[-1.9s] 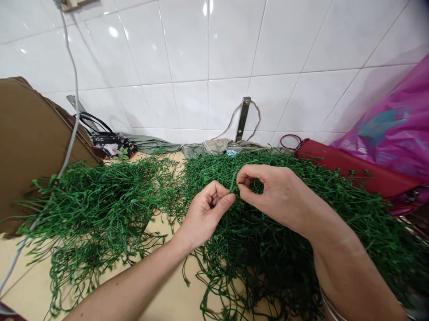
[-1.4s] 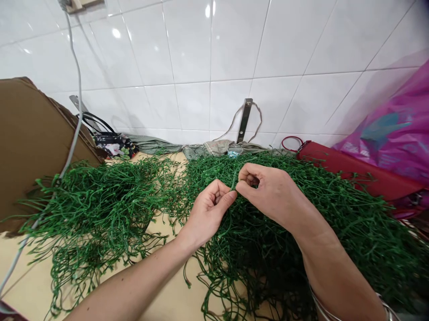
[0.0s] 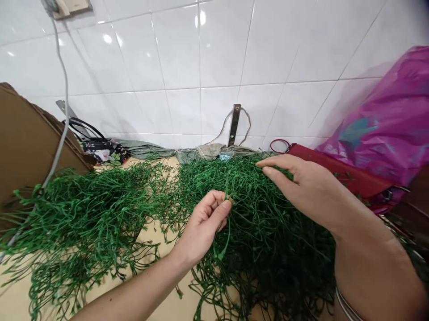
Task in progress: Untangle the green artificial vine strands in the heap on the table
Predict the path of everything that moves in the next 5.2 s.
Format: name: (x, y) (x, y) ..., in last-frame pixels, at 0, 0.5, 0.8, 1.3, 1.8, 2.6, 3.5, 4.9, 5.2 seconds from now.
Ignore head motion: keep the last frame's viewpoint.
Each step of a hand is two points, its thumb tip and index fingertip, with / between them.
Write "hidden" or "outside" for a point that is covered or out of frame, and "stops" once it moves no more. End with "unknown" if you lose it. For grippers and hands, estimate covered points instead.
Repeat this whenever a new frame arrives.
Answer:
green artificial vine strand: (229, 202) (228, 199) (225, 196) (220, 193) (221, 196) (236, 204) (236, 231) (238, 239) (237, 236)
left hand: (231, 198)/(229, 208) (229, 198)/(225, 213) (229, 194)/(219, 212) (221, 190)/(215, 207) (224, 193)/(218, 210) (234, 205)/(228, 221) (239, 233)/(234, 244) (234, 238)/(228, 253) (233, 236)/(228, 250)
right hand: (268, 169)/(257, 167) (239, 198)/(233, 204) (235, 193)/(229, 198) (229, 185)/(219, 191) (241, 174)/(232, 170) (249, 200)/(239, 208) (245, 239)/(235, 232) (248, 245)/(232, 242) (244, 238)/(238, 254)

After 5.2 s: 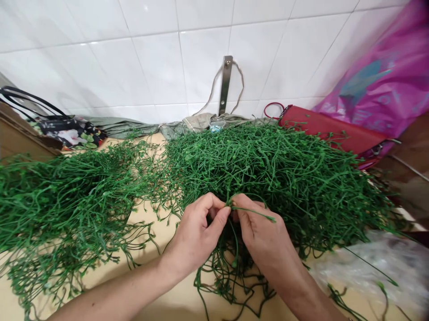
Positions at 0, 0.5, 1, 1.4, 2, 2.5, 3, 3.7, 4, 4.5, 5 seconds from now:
green artificial vine strand: (231, 206) (230, 205) (227, 203) (227, 206) (210, 191) (226, 197) (223, 202) (223, 194) (226, 198) (221, 198) (199, 188)
left hand: (227, 206)/(223, 221) (227, 204)/(222, 218) (227, 201)/(219, 214) (224, 203)/(221, 214) (212, 186)/(210, 197) (231, 199)/(223, 207) (227, 197)/(221, 207) (220, 184)/(215, 195) (230, 198)/(223, 196) (220, 193)/(217, 201) (203, 182)/(225, 186)
right hand: (239, 206)/(234, 223) (251, 193)/(243, 198) (244, 212)/(237, 188) (231, 210)/(234, 232) (225, 229)/(222, 250) (230, 212)/(226, 208) (225, 216)/(228, 237) (252, 199)/(244, 199) (244, 201)/(236, 198) (249, 204)/(236, 195) (261, 225)/(263, 193)

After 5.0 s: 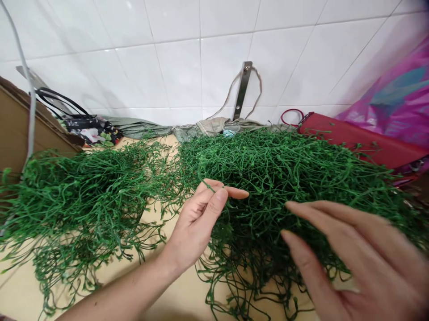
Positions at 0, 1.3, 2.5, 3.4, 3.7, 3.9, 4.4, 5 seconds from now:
green artificial vine strand: (219, 194) (246, 217) (249, 220) (248, 216) (236, 208) (242, 213) (251, 218) (247, 212)
left hand: (223, 190)/(245, 195) (250, 211)/(237, 205) (243, 221)/(247, 214) (251, 213)/(241, 207) (236, 196)/(227, 196) (240, 203)/(235, 200) (248, 219)/(245, 228) (242, 211)/(237, 229)
right hand: (285, 240)/(288, 206) (248, 227)/(245, 225) (257, 231)/(250, 233) (247, 225)/(244, 217) (257, 225)/(250, 226) (256, 223)/(250, 229) (260, 223)/(255, 229) (265, 214)/(262, 224)

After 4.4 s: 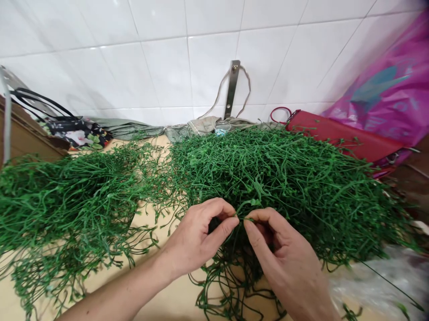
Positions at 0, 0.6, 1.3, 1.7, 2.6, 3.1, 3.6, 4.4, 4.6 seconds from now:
green artificial vine strand: (241, 216) (237, 211) (243, 219) (248, 222) (244, 221) (244, 225) (245, 224) (237, 214) (238, 215)
left hand: (237, 218)/(234, 226) (230, 210)/(226, 228) (237, 223)/(236, 225) (245, 233)/(241, 247) (241, 226)/(237, 236) (242, 231)/(237, 244) (245, 232)/(236, 244) (233, 218)/(230, 219) (233, 216)/(231, 220)
right hand: (249, 220)/(244, 227) (254, 211)/(252, 221) (249, 221)/(244, 214) (260, 216)/(250, 215) (249, 222)/(244, 226) (249, 221)/(244, 231) (245, 220)/(243, 232) (238, 221)/(233, 210) (238, 220)/(234, 221)

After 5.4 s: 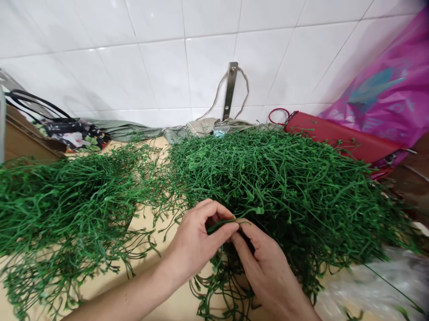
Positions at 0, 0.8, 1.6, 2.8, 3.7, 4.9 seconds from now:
green artificial vine strand: (237, 220) (231, 219) (234, 216) (230, 206) (235, 211) (222, 195)
left hand: (234, 223)/(233, 222) (226, 223)/(226, 226) (226, 217)/(232, 223) (233, 213)/(230, 208) (237, 223)/(233, 216) (226, 206)/(219, 208)
right hand: (232, 227)/(226, 237) (230, 233)/(225, 249) (235, 231)/(230, 247) (235, 226)/(230, 226) (236, 225)/(233, 226) (254, 223)/(250, 198)

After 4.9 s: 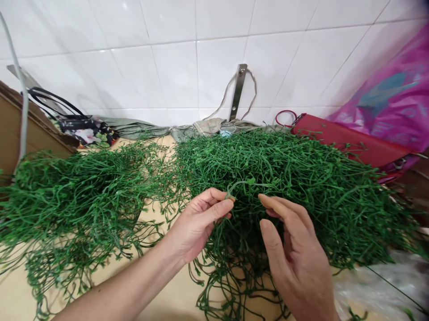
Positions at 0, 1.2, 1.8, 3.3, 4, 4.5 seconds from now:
green artificial vine strand: (231, 192) (245, 212) (222, 191) (241, 208) (242, 207) (234, 193)
left hand: (236, 202)/(228, 204) (251, 219)/(235, 228) (225, 188)/(224, 197) (248, 220)/(242, 221) (244, 211)/(231, 235) (234, 198)/(248, 209)
right hand: (262, 220)/(258, 196) (253, 254)/(229, 257) (268, 227)/(259, 242) (250, 224)/(244, 228) (247, 231)/(249, 257) (270, 227)/(261, 211)

